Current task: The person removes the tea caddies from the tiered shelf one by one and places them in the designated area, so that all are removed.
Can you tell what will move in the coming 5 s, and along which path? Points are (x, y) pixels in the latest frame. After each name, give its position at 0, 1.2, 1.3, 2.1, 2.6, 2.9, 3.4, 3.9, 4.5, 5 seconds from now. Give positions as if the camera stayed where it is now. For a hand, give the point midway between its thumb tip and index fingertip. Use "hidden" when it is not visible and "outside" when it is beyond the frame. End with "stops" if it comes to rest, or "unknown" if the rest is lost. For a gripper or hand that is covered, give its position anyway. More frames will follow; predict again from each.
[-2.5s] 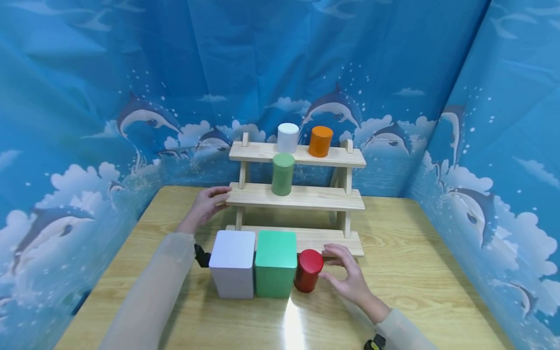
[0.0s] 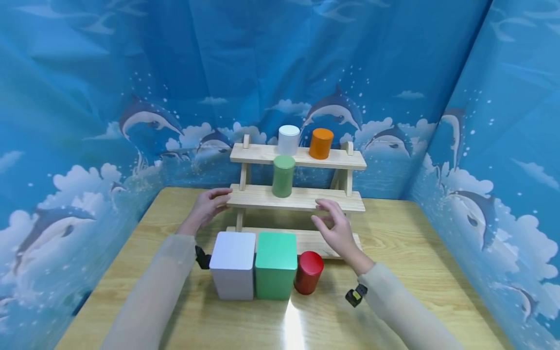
pale green cylindrical tea caddy: (283, 176) (283, 176) (283, 176) (283, 176) (283, 176) (283, 177) (283, 177) (288, 177) (296, 182) (303, 186)
right hand: (314, 210) (308, 190) (306, 188) (292, 171) (287, 167) (285, 167) (285, 168) (288, 168) (296, 172) (304, 178)

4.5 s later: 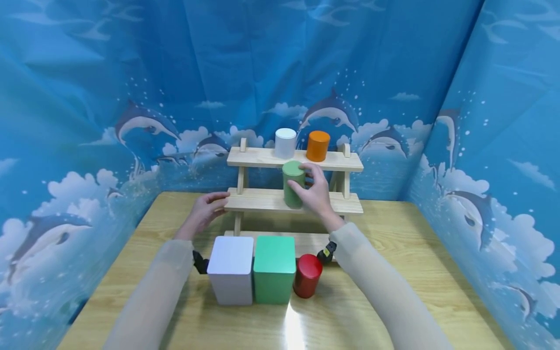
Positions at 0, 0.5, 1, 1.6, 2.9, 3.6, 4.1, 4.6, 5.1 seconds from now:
pale green cylindrical tea caddy: (293, 185) (300, 188) (307, 194) (317, 205) (339, 236) (342, 261) (335, 273) stops
right hand: (293, 174) (301, 180) (308, 188) (320, 200) (346, 236) (349, 264) (342, 276) stops

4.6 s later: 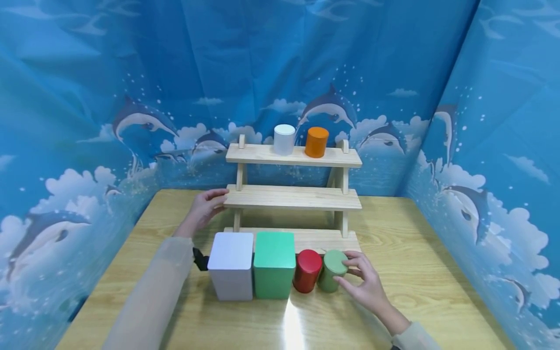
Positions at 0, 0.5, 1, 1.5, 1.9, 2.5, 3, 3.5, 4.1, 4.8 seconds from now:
right hand: (339, 273) (342, 270) (347, 265) (349, 253) (346, 246) (345, 232) (341, 214) (339, 200) (334, 186) (326, 169)

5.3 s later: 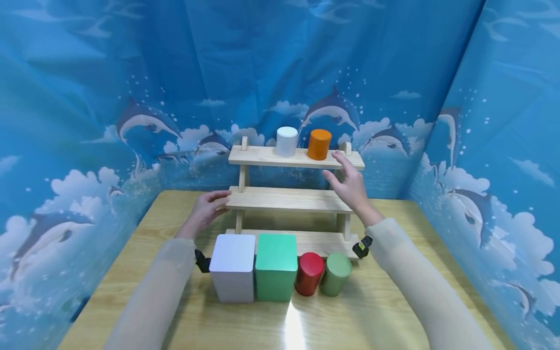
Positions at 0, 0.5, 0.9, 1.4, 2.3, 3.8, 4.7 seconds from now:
orange cylindrical tea caddy: (319, 145) (319, 145) (319, 145) (318, 145) (319, 147) (325, 157) (327, 182)
right hand: (327, 162) (325, 149) (322, 139) (319, 135) (318, 140) (327, 154) (330, 180)

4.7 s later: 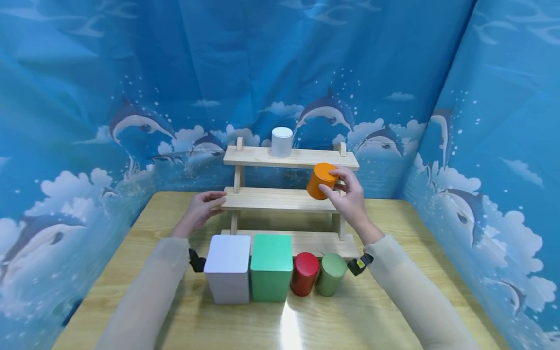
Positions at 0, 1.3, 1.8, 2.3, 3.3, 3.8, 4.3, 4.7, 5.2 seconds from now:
orange cylindrical tea caddy: (322, 182) (338, 214) (347, 223) (358, 236) (358, 268) (354, 276) stops
right hand: (325, 180) (343, 216) (352, 227) (362, 241) (361, 272) (356, 280) (353, 283) (354, 282) (360, 271)

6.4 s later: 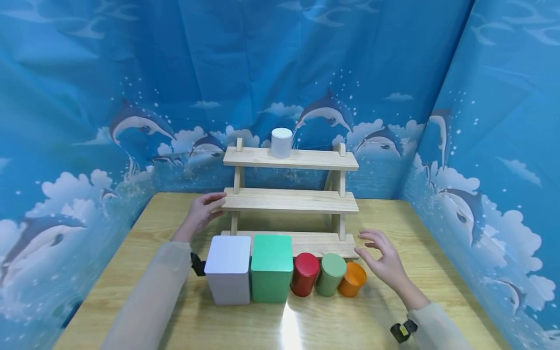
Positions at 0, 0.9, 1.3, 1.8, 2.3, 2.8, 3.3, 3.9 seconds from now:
right hand: (358, 245) (346, 224) (339, 216) (330, 203) (322, 191) (318, 182) (312, 168) (300, 154)

